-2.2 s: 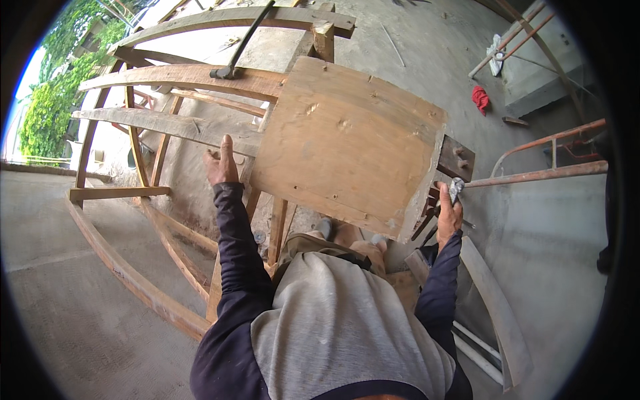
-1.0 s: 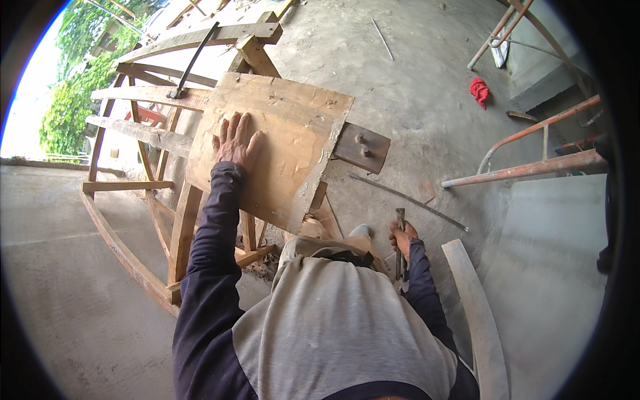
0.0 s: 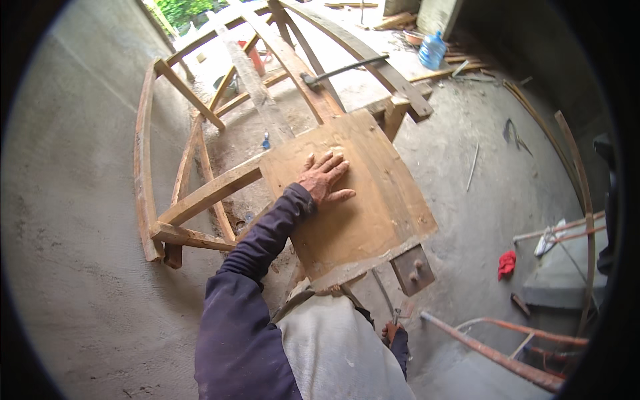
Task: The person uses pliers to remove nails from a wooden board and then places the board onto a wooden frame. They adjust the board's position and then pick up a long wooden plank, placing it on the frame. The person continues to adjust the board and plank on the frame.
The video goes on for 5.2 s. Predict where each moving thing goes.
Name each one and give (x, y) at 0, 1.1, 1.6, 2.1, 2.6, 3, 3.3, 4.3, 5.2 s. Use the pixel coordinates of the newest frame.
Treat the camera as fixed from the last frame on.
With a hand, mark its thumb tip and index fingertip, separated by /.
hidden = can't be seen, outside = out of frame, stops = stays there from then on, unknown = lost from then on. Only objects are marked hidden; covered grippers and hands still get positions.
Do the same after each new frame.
long-handled metal pliers: (395, 323) (370, 280) (365, 271) (374, 270) (401, 313) hidden hidden (473, 254) (479, 160)
left hand: (350, 194)/(344, 161) (305, 229)/(308, 223) (305, 230)/(308, 225) (297, 222)/(277, 217) (382, 184)/(358, 158) (379, 182)/(353, 156) (376, 182)/(350, 156) (362, 182)/(342, 170) (526, 44)/(511, 25)
right hand: (388, 323)/(388, 324) (362, 269)/(361, 261) (357, 270)/(361, 260) (374, 279)/(375, 266) (398, 321)/(398, 318) (397, 341)/(398, 340) (411, 337)/(408, 339) (474, 257)/(473, 258) (481, 160)/(481, 163)

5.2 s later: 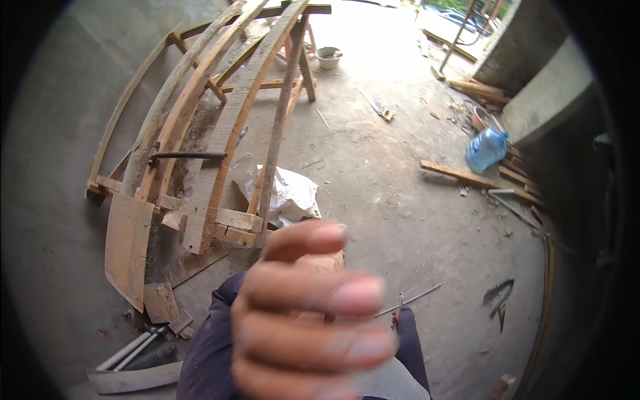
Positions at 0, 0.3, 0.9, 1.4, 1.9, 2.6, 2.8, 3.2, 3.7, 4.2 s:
long-handled metal pliers: (399, 308) (410, 263) (422, 164) (420, 97) (357, 11) (317, 15) (321, 6) (293, 8) stops
left hand: outside/(364, 348) (403, 138)/(385, 126) (370, 132)/(357, 135) (321, 109)/(320, 116) (282, 14)/(273, 21) (278, 22)/(271, 30) (278, 22)/(272, 31) (278, 13)/(272, 24) (280, 15)/(274, 27) (278, 19)/(275, 29)
right hand: (396, 311)/(393, 314) (413, 260)/(413, 264) (439, 173)/(440, 177) (419, 102)/(421, 106) (365, 22)/(362, 15) (332, 23)/(321, 15) (336, 13)/(326, 7) (307, 10)/(294, 6) (390, 67)/(392, 71) (391, 64)/(391, 69)

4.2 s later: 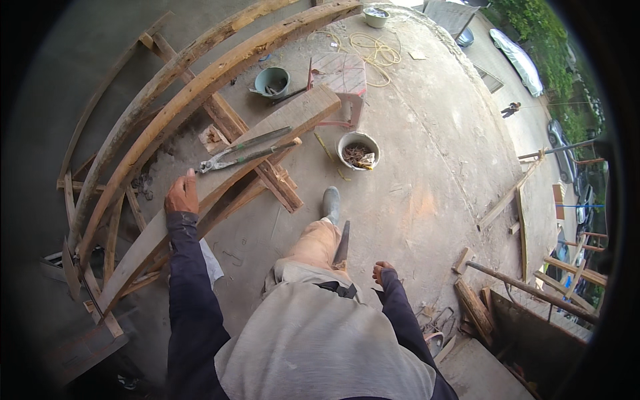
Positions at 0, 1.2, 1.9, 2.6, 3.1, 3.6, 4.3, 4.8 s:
left hand: (190, 172)/(187, 181) (326, 213)/(321, 220) (347, 156)/(344, 159) (352, 156)/(351, 158) (354, 155)/(351, 157) (361, 155)/(362, 160) (350, 155)/(347, 156) (356, 159)/(350, 158)
right hand: (375, 268)/(374, 264) (399, 190)/(399, 190) (382, 170)/(382, 173) (362, 160)/(365, 160) (366, 161)/(370, 162) (367, 162)/(368, 162) (361, 156)/(359, 152) (352, 150)/(351, 147)

